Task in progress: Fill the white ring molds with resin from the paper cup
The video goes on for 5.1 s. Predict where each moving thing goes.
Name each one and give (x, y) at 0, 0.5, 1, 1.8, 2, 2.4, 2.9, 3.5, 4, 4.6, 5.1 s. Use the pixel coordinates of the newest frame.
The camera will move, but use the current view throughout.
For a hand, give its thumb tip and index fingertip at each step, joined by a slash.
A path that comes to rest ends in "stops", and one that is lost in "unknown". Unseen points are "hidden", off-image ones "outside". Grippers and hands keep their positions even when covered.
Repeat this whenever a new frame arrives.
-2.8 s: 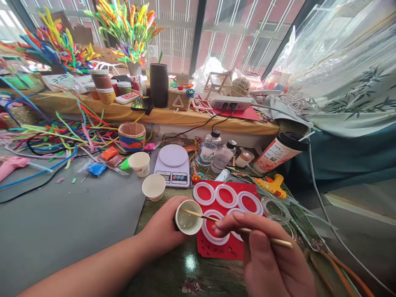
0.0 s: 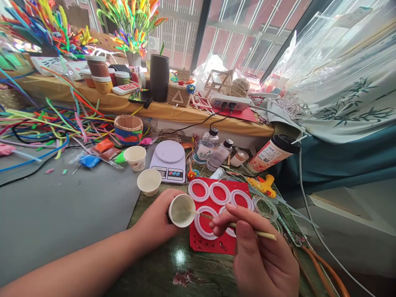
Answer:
wooden stirring stick: (234, 225) (227, 228) (234, 222) (234, 222) (232, 225) (230, 225) (237, 226) (236, 232) (239, 224) (250, 227) (243, 231)
right hand: (238, 222)/(228, 206) (241, 224)/(230, 209) (242, 225)/(232, 211) (243, 229)/(233, 211) (242, 226)/(232, 211) (240, 225)/(230, 208) (240, 228)/(232, 211) (239, 231)/(230, 214) (244, 224)/(236, 210) (240, 226)/(235, 209) (246, 226)/(240, 205)

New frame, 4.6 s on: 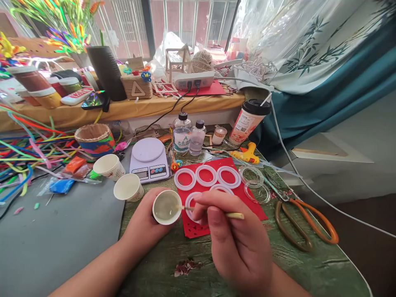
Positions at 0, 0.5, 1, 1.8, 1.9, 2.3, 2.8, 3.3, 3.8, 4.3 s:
wooden stirring stick: (209, 211) (203, 217) (206, 205) (208, 206) (209, 204) (210, 204) (203, 212) (207, 206) (203, 201) (200, 214)
right hand: (203, 212)/(189, 199) (209, 210)/(195, 192) (211, 206)/(198, 191) (213, 200)/(200, 187) (212, 201)/(200, 188) (212, 200)/(198, 190) (208, 206)/(196, 194) (206, 206)/(195, 195) (205, 204)/(192, 194) (209, 208)/(194, 198)

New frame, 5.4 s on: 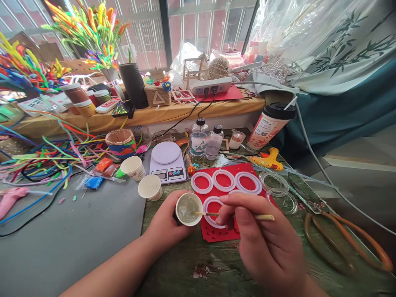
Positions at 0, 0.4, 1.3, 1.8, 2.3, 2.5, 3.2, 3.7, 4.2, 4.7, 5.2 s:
paper cup of resin: (189, 210) (188, 211) (189, 213) (188, 212) (190, 211) (191, 214) (192, 218) (194, 220) (195, 221) (194, 220) (193, 216)
wooden stirring stick: (234, 215) (225, 217) (229, 224) (225, 225) (236, 220) (239, 221) (248, 218) (241, 221) (236, 218) (231, 219) (230, 216)
left hand: (193, 221)/(192, 198) (193, 221)/(192, 201) (193, 222)/(194, 204) (193, 224)/(194, 201) (198, 228)/(191, 201) (198, 230)/(193, 206) (195, 238)/(199, 209) (191, 237)/(199, 209) (190, 237)/(200, 207) (190, 239)/(201, 209) (191, 237)/(197, 205)
right hand: (231, 210)/(218, 197) (233, 212)/(213, 200) (233, 218)/(214, 205) (227, 218)/(210, 205) (247, 211)/(230, 194) (252, 206)/(233, 191) (252, 209)/(231, 198) (253, 207)/(232, 198) (245, 206)/(229, 194) (242, 208)/(224, 199) (239, 207)/(223, 195)

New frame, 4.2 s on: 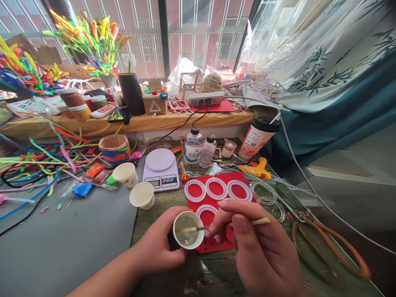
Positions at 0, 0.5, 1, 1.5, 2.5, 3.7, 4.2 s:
paper cup of resin: (187, 230) (187, 229) (186, 225) (185, 224) (181, 215) (183, 220) (184, 220)
wooden stirring stick: (226, 226) (222, 227) (221, 224) (219, 234) (222, 234) (224, 226) (228, 223)
left hand: (182, 248)/(193, 216) (183, 250)/(194, 217) (183, 247)/(190, 213) (183, 241)/(189, 208) (180, 231)/(184, 200) (181, 235)/(189, 205) (180, 237)/(189, 206)
right hand: (235, 214)/(220, 203) (232, 216)/(215, 208) (230, 215)/(215, 203) (223, 227)/(208, 214) (221, 227)/(206, 214) (222, 224)/(210, 210) (222, 224)/(211, 211)

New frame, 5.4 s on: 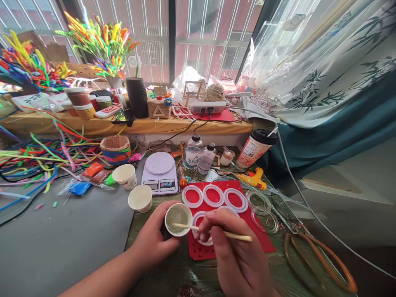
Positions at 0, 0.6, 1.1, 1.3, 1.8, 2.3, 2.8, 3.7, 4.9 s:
wooden stirring stick: (212, 232) (211, 224) (214, 241) (217, 237) (222, 236) (225, 239) (225, 231) (229, 235) (232, 232)
right hand: (213, 228)/(205, 214) (214, 221)/(209, 204) (204, 236)/(192, 230) (209, 233)/(194, 226) (217, 229)/(202, 225) (218, 231)/(204, 224) (220, 220)/(205, 217) (222, 226)/(206, 219) (223, 225)/(207, 218)

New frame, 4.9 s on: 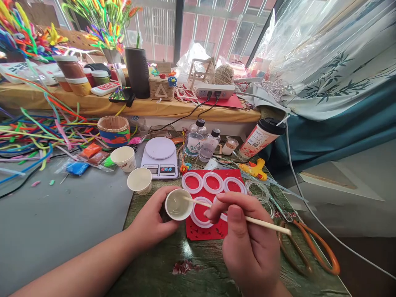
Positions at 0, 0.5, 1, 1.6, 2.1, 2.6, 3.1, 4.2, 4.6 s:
wooden stirring stick: (237, 215) (226, 216) (218, 220) (217, 224) (218, 223) (221, 231) (221, 220) (225, 211) (225, 206)
left hand: (178, 216)/(182, 192) (178, 217)/(180, 192) (180, 216)/(180, 201) (184, 220)/(176, 198) (182, 222)/(180, 201) (183, 220)/(184, 199) stops
right hand: (227, 208)/(211, 200) (225, 208)/(209, 200) (216, 211)/(200, 207) (216, 217)/(200, 210) (216, 219)/(201, 210) (216, 218)/(197, 216) (218, 220)/(203, 209) (215, 210)/(199, 203) (216, 206)/(200, 202)

